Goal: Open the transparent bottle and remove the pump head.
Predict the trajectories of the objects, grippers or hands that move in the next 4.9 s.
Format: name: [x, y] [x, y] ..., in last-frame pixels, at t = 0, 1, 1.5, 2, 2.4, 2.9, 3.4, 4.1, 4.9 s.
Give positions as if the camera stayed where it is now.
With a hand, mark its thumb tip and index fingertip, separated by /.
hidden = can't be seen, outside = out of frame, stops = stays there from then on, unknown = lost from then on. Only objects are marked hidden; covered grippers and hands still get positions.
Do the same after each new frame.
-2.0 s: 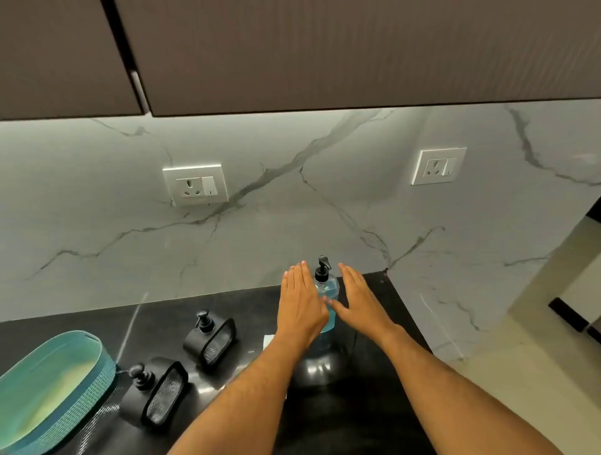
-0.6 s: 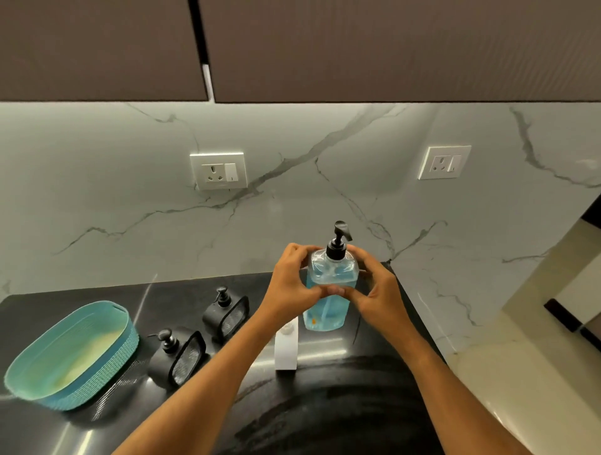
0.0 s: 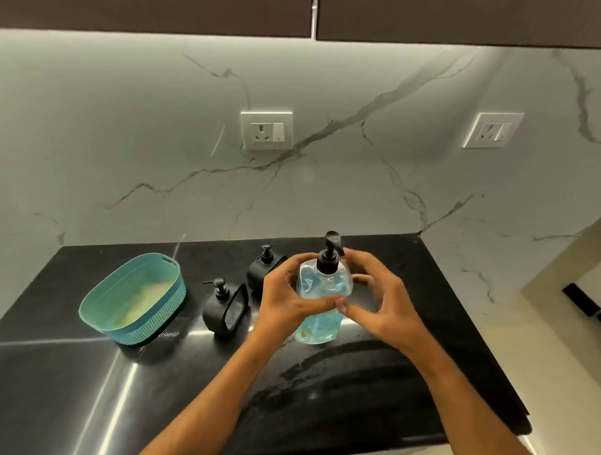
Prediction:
transparent bottle of blue liquid: [322, 302] [316, 308] [320, 302] [314, 298] [314, 298] [315, 298] [319, 304] [321, 320] [313, 329]
black pump head with tube: [330, 254] [322, 262] [323, 255] [322, 252] [321, 253] [323, 255] [329, 261] [348, 238] [359, 228]
left hand: [342, 297]/[318, 256] [339, 301]/[314, 262] [343, 294]/[317, 256] [337, 291]/[313, 254] [332, 293]/[310, 256] [335, 292]/[312, 255] [343, 299]/[320, 260] [342, 318]/[317, 280] [336, 328]/[310, 292]
right hand: [335, 301]/[342, 253] [309, 277]/[316, 258] [318, 271]/[326, 231] [304, 273]/[320, 235] [302, 270]/[318, 246] [304, 275]/[315, 240] [309, 280]/[329, 252] [333, 250]/[347, 228] [348, 237]/[362, 212]

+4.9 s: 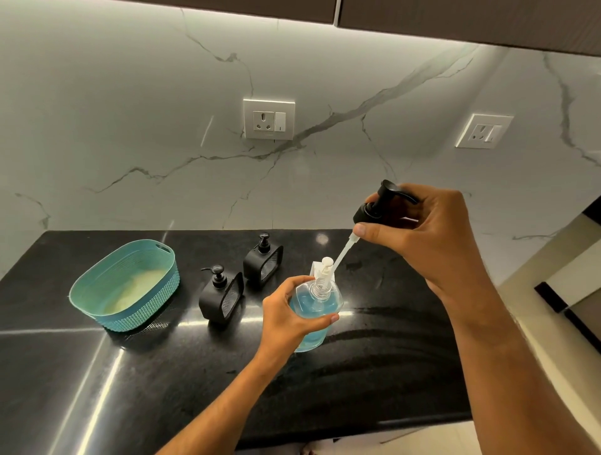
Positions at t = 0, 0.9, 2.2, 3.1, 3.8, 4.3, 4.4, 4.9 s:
transparent bottle of blue liquid: [314, 314] [336, 313] [379, 283] [375, 246] [371, 240] stops
black pump head with tube: [368, 214] [420, 211] [506, 198] [468, 184] [460, 183] [470, 185] [475, 186] [487, 235]
left hand: [336, 313]/[311, 279] [357, 312]/[335, 278] [405, 275]/[384, 253] [395, 238]/[378, 220] [391, 231]/[374, 214] [390, 233]/[374, 210] [390, 232]/[371, 207] [394, 248]/[375, 221]
right hand: [357, 221]/[371, 199] [406, 221]/[419, 201] [486, 207]/[503, 194] [454, 190]/[466, 183] [448, 189]/[459, 181] [460, 188]/[471, 183] [465, 187]/[477, 184] [477, 235]/[491, 235]

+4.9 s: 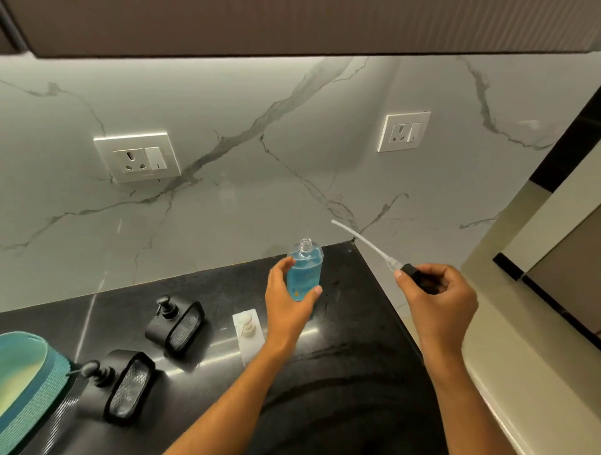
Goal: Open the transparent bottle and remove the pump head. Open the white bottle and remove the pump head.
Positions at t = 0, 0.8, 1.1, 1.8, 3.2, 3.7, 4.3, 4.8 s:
black pump head with tube: [408, 273] [368, 364] [367, 364] [363, 370] stops
white dispenser bottle: [250, 339] [250, 339] [250, 339] [250, 339] [240, 360] [236, 375] stops
white pump head with tube: [247, 326] [247, 326] [247, 326] [247, 326] [233, 353] [229, 372] [221, 376] [219, 373]
left hand: [318, 289]/[294, 260] [319, 361]/[302, 333] [317, 363]/[301, 337] [278, 392]/[266, 370] [241, 378]/[220, 362] [242, 397]/[218, 380] [230, 403]/[212, 384] [236, 398]/[213, 381]
right hand: [400, 269]/[415, 268] [356, 373]/[369, 356] [352, 371]/[369, 352] [273, 365]/[278, 329] [234, 376]/[249, 342] [232, 394]/[221, 354] [221, 401]/[217, 353] [214, 388]/[220, 337]

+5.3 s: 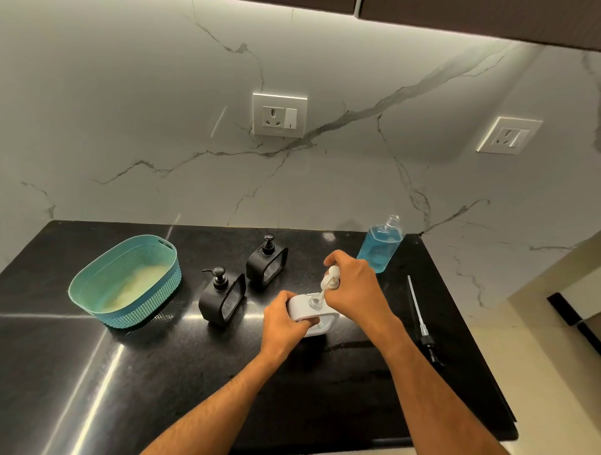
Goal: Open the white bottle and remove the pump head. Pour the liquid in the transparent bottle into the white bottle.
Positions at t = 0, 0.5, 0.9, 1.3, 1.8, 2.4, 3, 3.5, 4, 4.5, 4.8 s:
transparent bottle of blue liquid: [380, 245] [380, 245] [380, 245] [380, 245] [380, 245] [380, 245] [380, 245] [381, 245] [385, 250] [391, 256] [386, 264]
white dispenser bottle: [312, 312] [314, 314] [315, 313] [316, 312] [315, 313] [315, 313] [308, 300] [310, 305] [312, 301] [303, 283] [310, 283]
white pump head with tube: [330, 281] [346, 289] [365, 293] [390, 335] [380, 359] stops
left hand: [318, 323]/[300, 303] [318, 326]/[303, 306] [318, 325]/[306, 305] [317, 325]/[306, 304] [317, 325]/[307, 304] [316, 325]/[306, 304] [314, 311]/[296, 296] [320, 325]/[303, 312] [332, 318]/[307, 313] [325, 299]/[298, 299] [333, 298]/[301, 299]
right hand: [326, 294]/[327, 262] [341, 300]/[341, 272] [362, 302]/[364, 287] [383, 343]/[391, 339] [368, 365]/[383, 348] [365, 362]/[384, 342] [386, 272]/[411, 251] [377, 256]/[393, 232] [371, 257]/[392, 241] [375, 259]/[397, 248] [371, 273]/[391, 254]

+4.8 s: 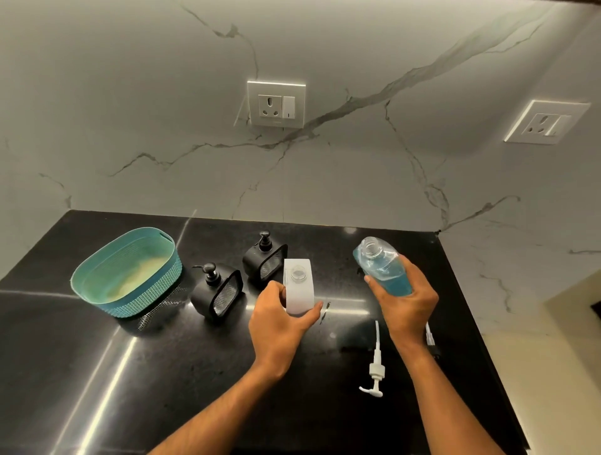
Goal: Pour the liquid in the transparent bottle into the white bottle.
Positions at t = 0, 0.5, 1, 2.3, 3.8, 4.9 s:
transparent bottle of blue liquid: [383, 268] [358, 287] [359, 297] [365, 295] [366, 292] [366, 288]
white dispenser bottle: [299, 285] [304, 295] [300, 302] stops
left hand: [322, 302]/[289, 302] [326, 319]/[293, 310] [321, 327]/[286, 314] [323, 333]/[289, 313] [322, 332]/[288, 313] [321, 328]/[288, 311]
right hand: [367, 277]/[391, 257] [351, 296]/[375, 270] [347, 307]/[365, 275] [351, 305]/[367, 271] [350, 304]/[365, 268] [350, 299]/[364, 264]

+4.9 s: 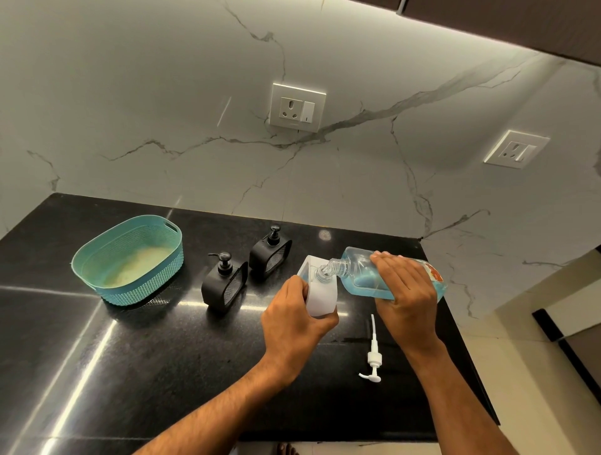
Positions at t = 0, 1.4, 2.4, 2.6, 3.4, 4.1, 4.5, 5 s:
transparent bottle of blue liquid: [385, 276] [383, 274] [365, 279] [371, 275] [384, 249] [376, 240] stops
left hand: [339, 313]/[310, 296] [340, 312]/[309, 295] [338, 311]/[311, 294] [333, 305]/[309, 292] [315, 301]/[308, 280] [303, 292]/[302, 273] [301, 294]/[302, 273] [308, 296]/[309, 274]
right hand: [365, 287]/[378, 257] [363, 285]/[376, 256] [359, 295]/[375, 262] [358, 289]/[378, 260] [379, 254]/[392, 233] [374, 246]/[384, 228] [371, 248]/[381, 228] [373, 251]/[382, 226]

